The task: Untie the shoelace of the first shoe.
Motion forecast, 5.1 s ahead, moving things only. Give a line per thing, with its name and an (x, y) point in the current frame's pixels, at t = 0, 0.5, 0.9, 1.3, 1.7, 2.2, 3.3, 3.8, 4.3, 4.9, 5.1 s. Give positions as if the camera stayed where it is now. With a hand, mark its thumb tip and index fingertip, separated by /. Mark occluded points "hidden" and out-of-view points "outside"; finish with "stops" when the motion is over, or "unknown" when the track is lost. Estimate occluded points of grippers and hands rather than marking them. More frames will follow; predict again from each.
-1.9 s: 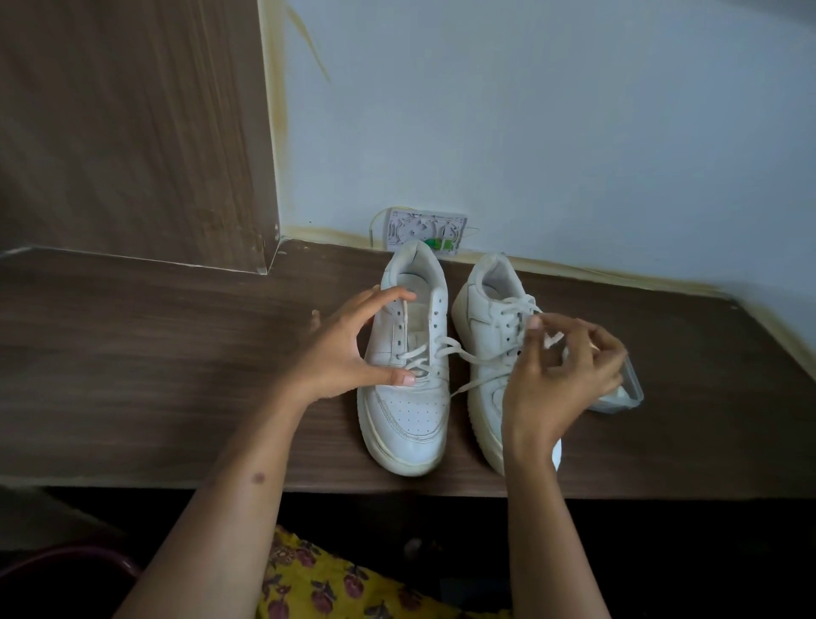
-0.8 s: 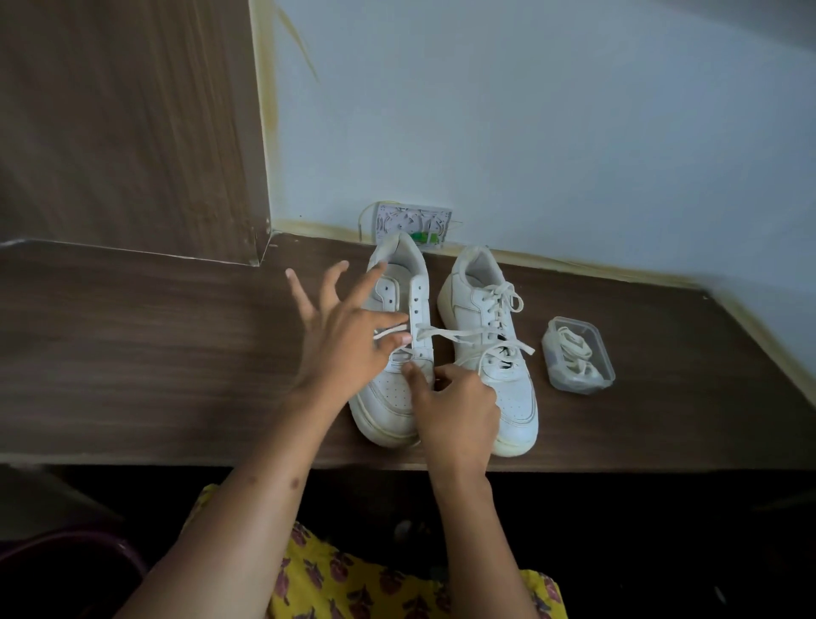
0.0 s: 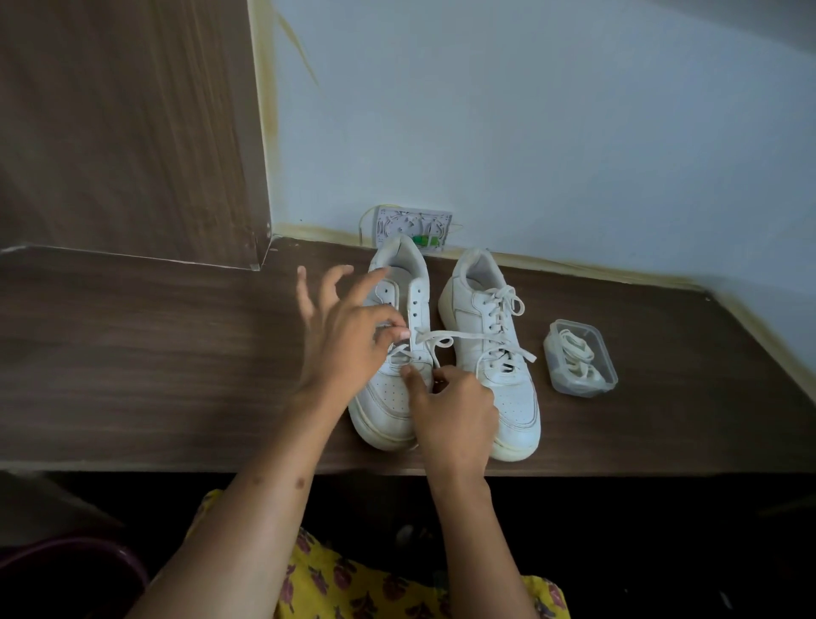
white sneaker: (394, 347) (391, 346) (391, 347) (387, 342) (387, 343) (387, 343) (388, 332) stops
white shoelace: (416, 338) (397, 334) (400, 331) (394, 328) (373, 342) (402, 338) (400, 331) (370, 326) (403, 338) stops
left hand: (406, 333)/(399, 330) (386, 304)/(385, 289) (367, 297)/(367, 293) (355, 296)/(358, 292) (319, 308)/(325, 295) (410, 338)/(404, 340) (414, 328)/(404, 320) (304, 275)/(312, 277) (390, 329)/(400, 333) (398, 321)/(403, 318) (386, 311)/(394, 316)
right hand: (409, 359)/(425, 394) (407, 358)/(423, 392) (408, 357)/(423, 392) (405, 355)/(422, 393) (406, 354)/(421, 386) (403, 353)/(422, 381) (354, 372)/(432, 331) stops

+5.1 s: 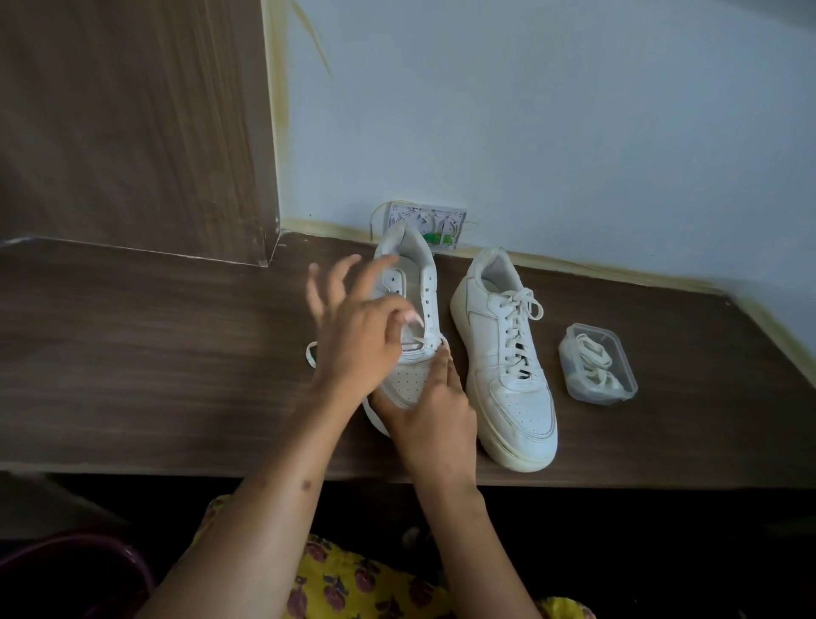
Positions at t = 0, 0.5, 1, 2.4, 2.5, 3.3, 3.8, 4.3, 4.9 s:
white shoelace: (413, 338) (366, 332) (375, 336) (437, 329) (431, 329) (431, 327) (439, 322) (432, 347) (402, 347)
left hand: (399, 312)/(407, 318) (324, 301)/(325, 245) (391, 324)/(402, 280) (416, 372)/(398, 295) (416, 372)/(399, 295) (415, 372)/(399, 296) (415, 372)/(399, 296) (415, 369)/(403, 294) (371, 322)/(367, 324)
right hand: (368, 375)/(447, 331) (367, 378)/(448, 335) (413, 339)/(412, 325) (497, 326)/(496, 313) (481, 327)/(483, 300) (478, 311)/(473, 291) (513, 315)/(504, 310) (452, 313)/(447, 304) (440, 328)/(437, 325)

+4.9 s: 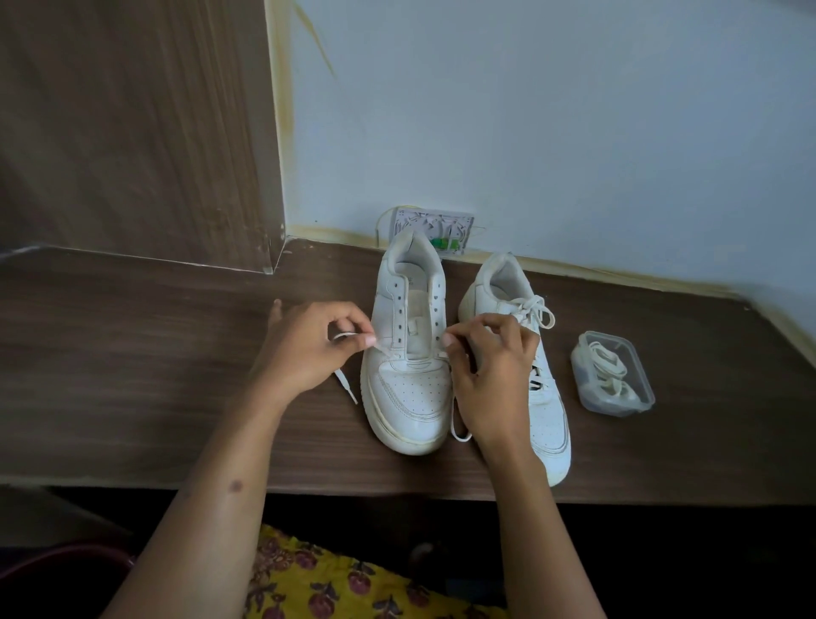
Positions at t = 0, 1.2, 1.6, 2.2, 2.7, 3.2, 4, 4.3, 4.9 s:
white shoelace: (408, 357) (433, 359) (501, 348) (462, 350) (460, 357) (504, 345) (491, 351) (530, 404) (465, 378)
left hand: (376, 331)/(372, 333) (427, 391)/(422, 315) stops
right hand: (448, 338)/(444, 334) (449, 355)/(440, 358) (591, 348)/(585, 341) (482, 348)/(472, 343) (467, 338)/(469, 333) (576, 340)/(575, 338) (526, 336)/(527, 324) (442, 356)/(439, 350) (487, 365)/(472, 366)

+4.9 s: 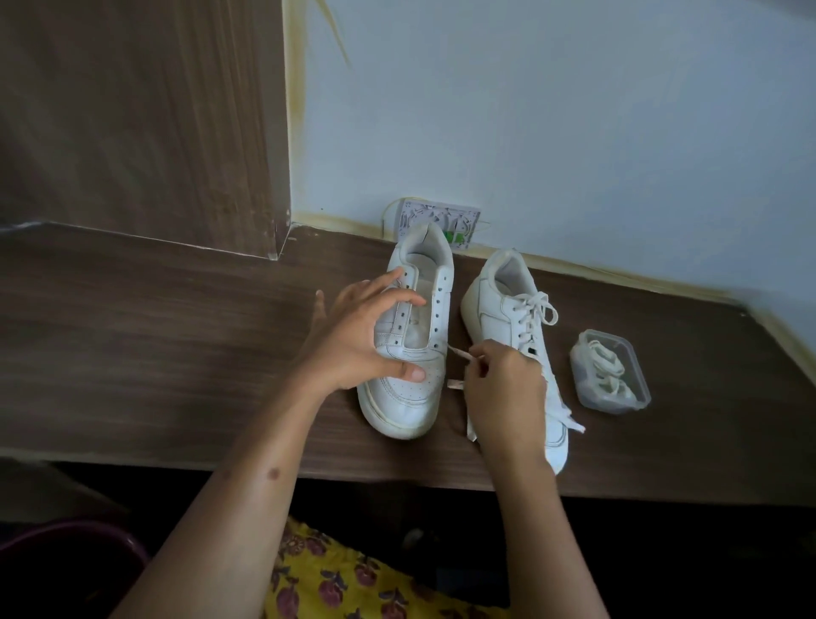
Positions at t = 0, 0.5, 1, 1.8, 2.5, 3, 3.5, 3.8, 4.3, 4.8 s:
white shoelace: (467, 370) (521, 396) (499, 345) hidden hidden hidden hidden hidden (494, 247) (340, 283)
left hand: (427, 379)/(426, 300) (426, 379)/(424, 300) (450, 296)/(453, 284) unknown
right hand: (489, 358)/(474, 359) (464, 382)/(456, 373) (507, 284)/(502, 294) unknown

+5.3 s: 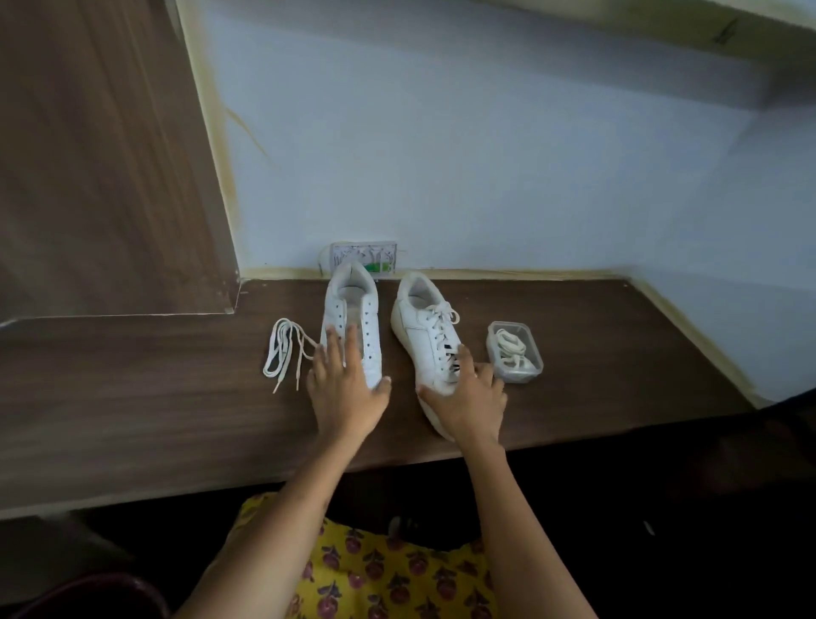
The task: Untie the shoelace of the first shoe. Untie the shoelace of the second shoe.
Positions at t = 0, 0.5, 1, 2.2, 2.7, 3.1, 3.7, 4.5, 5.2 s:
white sneaker: (431, 351) (432, 378) (431, 384) stops
white shoelace: (444, 333) (444, 333) (440, 336) (423, 326) (432, 336) (434, 343) (433, 339) (430, 344) (430, 349)
left hand: (392, 376)/(350, 325) (409, 339)/(402, 304) (437, 337)/(437, 324) (377, 309)/(380, 302) (422, 324)/(417, 324) (431, 330)/(431, 325) (434, 320)/(436, 338) (351, 282)/(348, 301) (439, 366)/(434, 326)
right hand: (420, 383)/(464, 345) (416, 374)/(462, 367) (440, 340)/(440, 330) (425, 339)/(430, 323) (480, 320)/(478, 318) (481, 331)/(486, 315) (427, 347)/(429, 348) (517, 320)/(498, 319) (442, 345)/(429, 321)

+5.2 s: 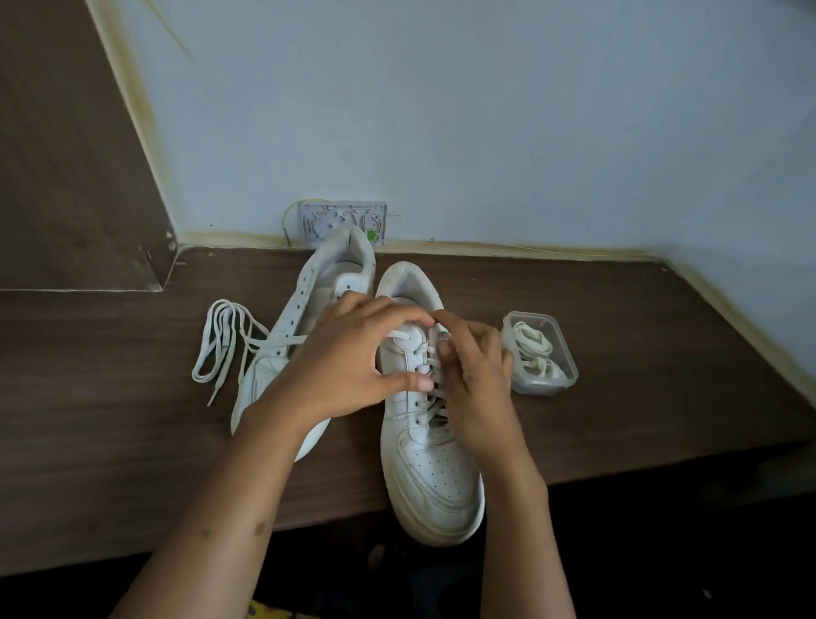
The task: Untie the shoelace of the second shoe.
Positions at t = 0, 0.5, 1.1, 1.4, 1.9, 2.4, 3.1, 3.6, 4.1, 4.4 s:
white sneaker: (427, 405) (419, 412) (412, 409) (408, 407) stops
white shoelace: (427, 364) (430, 365) (423, 362) (413, 362) (413, 351) (413, 355) (416, 366) (411, 352) (407, 357) (411, 378)
left hand: (439, 381)/(434, 319) (432, 367)/(423, 334) (430, 329)/(432, 326) (433, 321)/(403, 327) (380, 284)/(387, 288) (420, 311)/(408, 312) (430, 318)/(422, 318) (370, 265)/(373, 277) (323, 284)/(318, 268) (430, 346)/(439, 301)
right hand: (444, 346)/(426, 312) (458, 340)/(444, 331) (428, 361)/(495, 330) (418, 362)/(459, 351) (417, 367)/(448, 360) (418, 367)/(450, 360) (415, 369)/(446, 370) (419, 365)/(449, 347) (421, 364)/(461, 318) (427, 339)/(418, 319)

